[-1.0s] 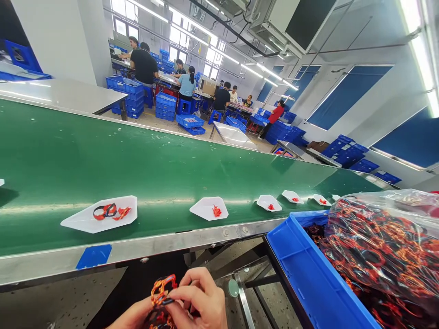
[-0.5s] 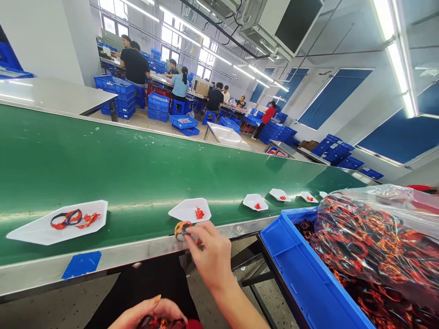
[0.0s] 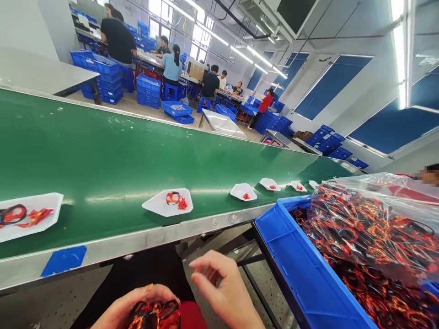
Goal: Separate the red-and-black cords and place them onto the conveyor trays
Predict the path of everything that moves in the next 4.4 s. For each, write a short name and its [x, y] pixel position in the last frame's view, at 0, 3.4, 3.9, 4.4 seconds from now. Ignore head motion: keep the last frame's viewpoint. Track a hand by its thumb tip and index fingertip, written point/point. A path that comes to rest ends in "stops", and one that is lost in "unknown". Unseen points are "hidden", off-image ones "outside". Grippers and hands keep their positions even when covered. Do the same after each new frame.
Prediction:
bunch of red-and-black cords: [155, 315] hidden hidden [142, 316]
coiled red-and-black cord: hidden [204, 277] [204, 252] [200, 186]
right hand: [195, 278]/[189, 269] [215, 275]/[212, 292] [209, 254]/[208, 275] [206, 224]/[203, 214]

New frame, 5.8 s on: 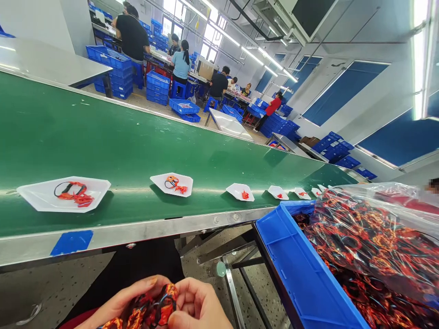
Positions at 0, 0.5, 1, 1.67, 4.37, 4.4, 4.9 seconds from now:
bunch of red-and-black cords: [137, 315] [138, 320] [134, 318] [138, 308] [132, 312] stops
coiled red-and-black cord: [166, 302] [169, 292] [171, 287] [125, 191] stops
left hand: [157, 279]/[167, 289] [162, 290]/[161, 301] [165, 283]/[167, 293] [154, 270]/[163, 278] [160, 276]/[163, 275] [160, 276]/[163, 275] [158, 281]/[158, 268]
right hand: [159, 328]/[167, 305] [174, 287]/[167, 314] [177, 288]/[168, 299] [212, 213]/[208, 207] [178, 267]/[174, 276] [179, 265]/[174, 276] [178, 267]/[175, 264]

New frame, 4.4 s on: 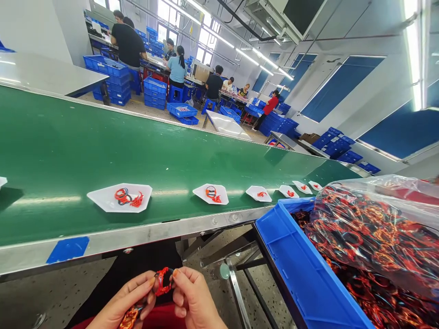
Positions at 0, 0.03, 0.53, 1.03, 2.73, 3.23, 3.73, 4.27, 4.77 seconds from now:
bunch of red-and-black cords: [130, 317] [129, 317] [129, 314] [138, 294] [149, 287] [148, 285] [146, 282] [156, 281] [162, 276]
coiled red-and-black cord: [163, 281] [163, 280] [159, 279] [224, 207] [215, 193] stops
coiled red-and-black cord: hidden hidden hidden hidden [181, 268] [180, 271] [245, 194] [231, 193] [231, 193]
left hand: [158, 280]/[162, 279] [158, 280]/[162, 279] [157, 285]/[157, 272] [154, 276]/[152, 267] [158, 273]/[161, 262] unknown
right hand: [176, 270]/[174, 279] [177, 268]/[173, 279] [176, 271]/[174, 267] [227, 210]/[224, 204] [182, 267]/[180, 259] [177, 273]/[176, 266] [248, 194]/[246, 187] [163, 287]/[160, 281] [165, 292]/[161, 291]

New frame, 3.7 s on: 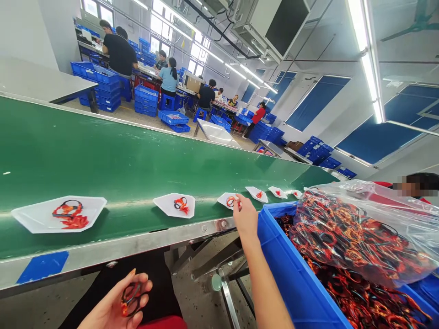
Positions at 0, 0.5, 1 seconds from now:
bunch of red-and-black cords: [131, 298] [141, 295] [148, 290]
coiled red-and-black cord: [232, 201] [216, 200] [216, 200]
left hand: [142, 276]/[146, 273] [136, 273]/[153, 268] [126, 270]/[152, 262]
right hand: [236, 201]/[234, 194] [149, 301]/[146, 296] [151, 307]/[147, 306]

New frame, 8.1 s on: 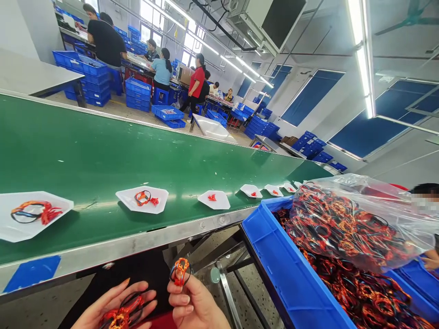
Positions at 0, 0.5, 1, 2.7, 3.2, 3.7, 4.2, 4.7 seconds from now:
bunch of red-and-black cords: hidden hidden [108, 299] hidden hidden hidden [130, 297] [129, 318]
coiled red-and-black cord: [180, 271] [177, 269] [192, 217] outside stops
coiled red-and-black cord: hidden hidden hidden [151, 275] [146, 272] [173, 233] [179, 197] [179, 197]
right hand: [179, 277]/[176, 281] [182, 274]/[174, 276] [199, 214]/[196, 219] [160, 286]/[147, 283] [149, 282]/[149, 282] [176, 241]/[173, 241] [153, 280]/[139, 274] [166, 274]/[158, 274]

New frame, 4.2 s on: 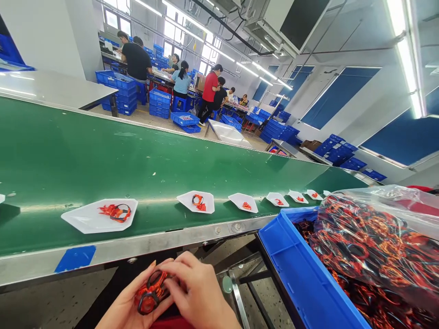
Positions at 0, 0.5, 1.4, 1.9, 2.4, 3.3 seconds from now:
bunch of red-and-black cords: [152, 292] [150, 312] [148, 311] hidden hidden [155, 286]
coiled red-and-black cord: hidden [175, 272] [169, 274] [164, 272] [159, 268] [168, 207]
left hand: [161, 269]/[168, 263] [164, 276]/[166, 268] [169, 277]/[169, 279] unknown
right hand: [172, 279]/[160, 271] [183, 275]/[177, 274] [173, 288]/[168, 282] [167, 284]/[173, 262] [162, 269]/[161, 263] [165, 280]/[160, 290]

